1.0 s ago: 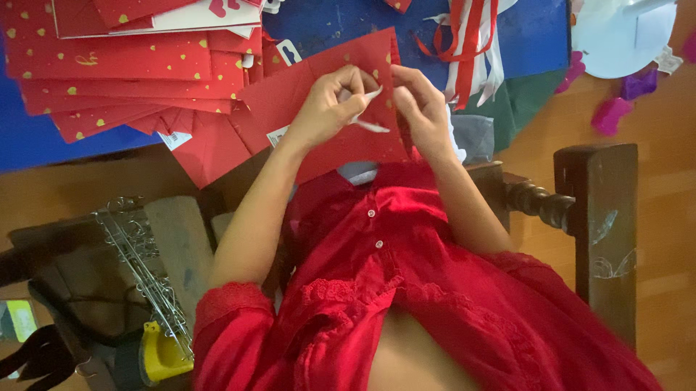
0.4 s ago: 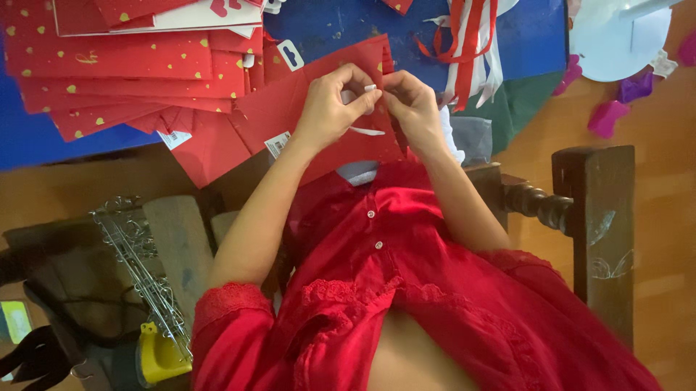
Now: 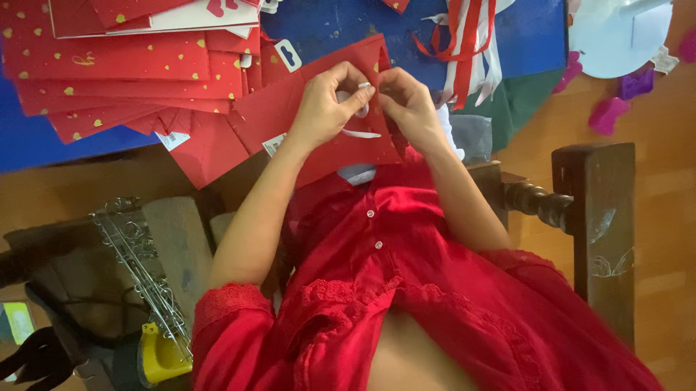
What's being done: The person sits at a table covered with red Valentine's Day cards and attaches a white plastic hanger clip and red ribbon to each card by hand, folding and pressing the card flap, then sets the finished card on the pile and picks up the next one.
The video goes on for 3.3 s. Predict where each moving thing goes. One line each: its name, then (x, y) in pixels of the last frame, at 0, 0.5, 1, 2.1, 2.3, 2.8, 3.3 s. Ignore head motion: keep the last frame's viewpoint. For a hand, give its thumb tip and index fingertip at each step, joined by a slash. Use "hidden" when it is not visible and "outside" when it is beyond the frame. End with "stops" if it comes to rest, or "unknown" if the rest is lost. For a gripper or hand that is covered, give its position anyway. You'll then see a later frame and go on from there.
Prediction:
red paper gift bag with barcode label: (321, 116) (319, 99) (321, 95) (322, 102) (317, 104) stops
white ribbon: (350, 102) (355, 102) (356, 101) (307, 79) (302, 78) (301, 81) (305, 88)
left hand: (372, 89)/(365, 93) (367, 82)/(360, 87) (368, 82)/(359, 88) (391, 121)/(370, 106) (373, 119)/(360, 115) (370, 120)/(359, 121) (370, 120)/(357, 120)
right hand: (376, 97)/(373, 84) (395, 77)/(392, 76) (393, 73)/(390, 70) (396, 105)/(386, 97) (387, 126)/(378, 113) (384, 120)/(386, 114) (377, 126)/(374, 108)

